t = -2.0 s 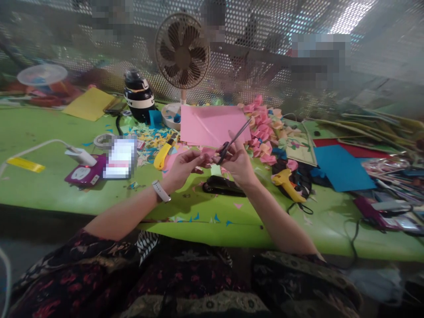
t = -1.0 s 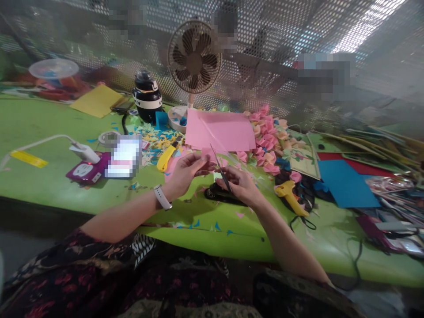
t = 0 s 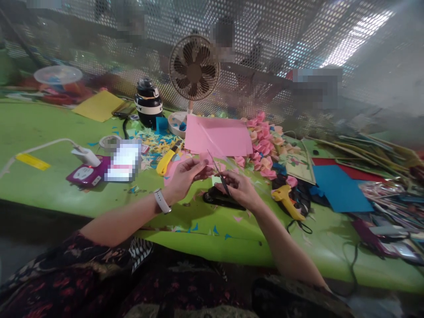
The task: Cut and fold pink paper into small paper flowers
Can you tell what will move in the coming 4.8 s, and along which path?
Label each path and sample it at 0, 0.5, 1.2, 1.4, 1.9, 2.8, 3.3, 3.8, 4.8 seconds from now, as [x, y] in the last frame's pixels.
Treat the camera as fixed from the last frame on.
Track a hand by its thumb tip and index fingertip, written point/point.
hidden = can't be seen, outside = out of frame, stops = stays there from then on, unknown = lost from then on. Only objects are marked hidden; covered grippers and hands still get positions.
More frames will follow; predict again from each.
black-handled scissors: [221, 176] [221, 178] [221, 178] [221, 177] [223, 178] [242, 167] [248, 170] [252, 177] hidden
small folded pink paper piece: [207, 161] [206, 160] [206, 162] [207, 163] [207, 163] [202, 162] [198, 162] [201, 162] [203, 169]
left hand: [209, 162]/[205, 165] [206, 159]/[204, 163] [207, 159]/[203, 165] [209, 161]/[203, 166] [208, 160]/[203, 165] [199, 156]/[204, 159] [206, 165]/[203, 161] stops
right hand: [213, 185]/[215, 178] [213, 187]/[216, 183] [213, 189]/[217, 187] [213, 188]/[216, 187] [215, 188]/[216, 187] [242, 172]/[243, 168] [247, 172]/[250, 171] [252, 179]/[250, 175] [244, 173]/[242, 177]

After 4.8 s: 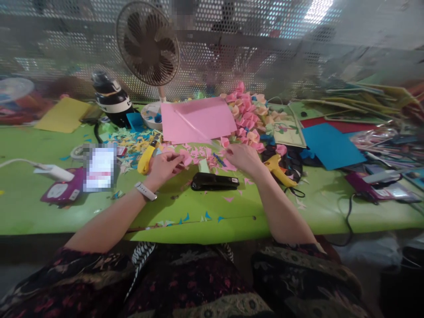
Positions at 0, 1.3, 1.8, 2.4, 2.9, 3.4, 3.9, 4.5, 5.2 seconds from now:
small folded pink paper piece: [185, 158] [190, 160] [191, 159] [192, 161] [195, 161] [194, 162] [195, 160] [194, 155] [193, 161]
left hand: [188, 156]/[184, 157] [192, 162]/[198, 162] [193, 164]/[197, 162] [193, 164]/[195, 166] [192, 160]/[195, 164] [193, 162]/[194, 166] [193, 162]/[192, 167] [182, 148]/[184, 153] [193, 163]/[191, 165]
right hand: [229, 152]/[228, 157] [197, 166]/[193, 162] [197, 164]/[197, 166] [195, 164]/[200, 163] [202, 158]/[203, 160] [196, 165]/[200, 167] [196, 164]/[201, 165] [196, 161]/[203, 168] [199, 168]/[191, 171]

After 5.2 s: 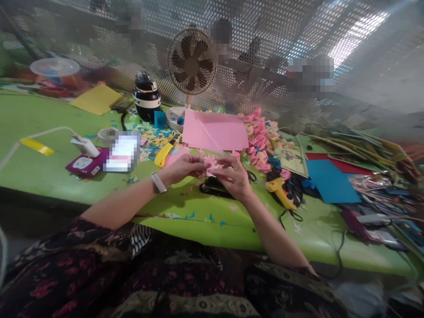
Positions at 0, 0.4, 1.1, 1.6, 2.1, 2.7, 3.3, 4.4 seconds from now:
left hand: [211, 166]/[207, 168] [214, 172]/[212, 171] [211, 169]/[209, 168] [212, 168]/[213, 166] [212, 170]/[214, 168] [212, 170]/[213, 170] [214, 176]/[212, 178] [210, 162]/[207, 162]
right hand: [215, 172]/[208, 173] [213, 169]/[211, 170] [213, 173]/[209, 172] [213, 168]/[215, 168] [213, 168]/[215, 169] [213, 168]/[216, 169] [213, 169]/[219, 179] [245, 175]/[250, 172]

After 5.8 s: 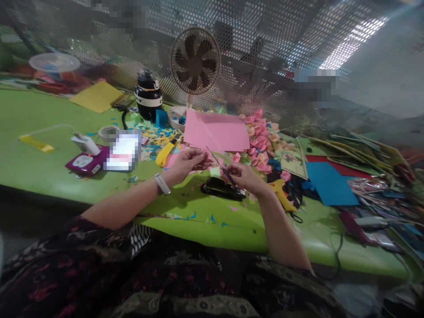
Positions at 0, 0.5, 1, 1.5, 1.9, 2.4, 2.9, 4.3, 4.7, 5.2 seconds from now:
black-handled scissors: [222, 168] [222, 167] [222, 168] [223, 167] [224, 168] [231, 158] [236, 158] stops
small folded pink paper piece: [207, 161] [208, 161] [208, 160] [207, 159] [207, 158] [205, 155] [204, 159] [215, 167] stops
left hand: [210, 154]/[205, 156] [211, 155]/[206, 157] [210, 155]/[206, 157] [209, 154]/[205, 157] [208, 153]/[204, 156] [201, 147]/[202, 153] [206, 158]/[206, 154] [214, 164]/[212, 164] stops
right hand: [218, 177]/[224, 177] [218, 177]/[224, 177] [219, 175]/[225, 177] [222, 175]/[228, 178] [223, 175]/[229, 178] [230, 165]/[235, 168] [238, 164]/[240, 164] [224, 164]/[222, 165] [217, 171]/[212, 166] [218, 171]/[218, 173]

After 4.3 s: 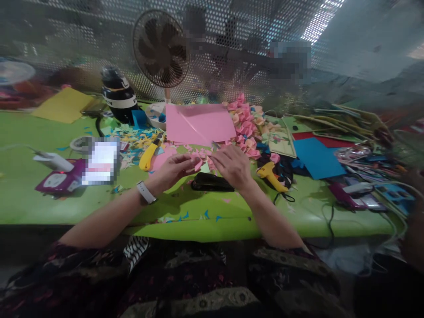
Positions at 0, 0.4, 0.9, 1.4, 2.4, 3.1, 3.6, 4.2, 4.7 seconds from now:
left hand: [197, 160]/[196, 160] [196, 158]/[195, 157] [197, 159]/[197, 158] [197, 159]/[195, 151] [199, 161]/[197, 164] stops
right hand: [210, 157]/[208, 159] [202, 166]/[197, 161] [202, 166]/[204, 168] [199, 167]/[198, 169] [203, 168]/[208, 172] [202, 168]/[208, 171] [202, 166]/[207, 170] stops

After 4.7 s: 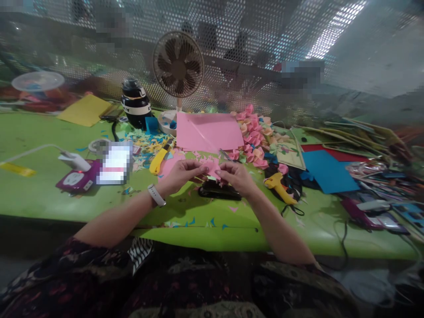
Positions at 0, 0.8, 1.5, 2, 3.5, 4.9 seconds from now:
small folded pink paper piece: [210, 167] [209, 171] [211, 165] [204, 160] [203, 191] [205, 190]
left hand: [208, 169]/[206, 171] [206, 176]/[203, 175] [208, 167]/[202, 167] [199, 160]/[196, 159] [203, 192]/[199, 190] [201, 191]/[196, 187]
right hand: [212, 172]/[217, 175] [210, 176]/[214, 178] [217, 168]/[219, 167] [217, 171]/[220, 176] [208, 165]/[207, 166] [192, 169]/[191, 164]

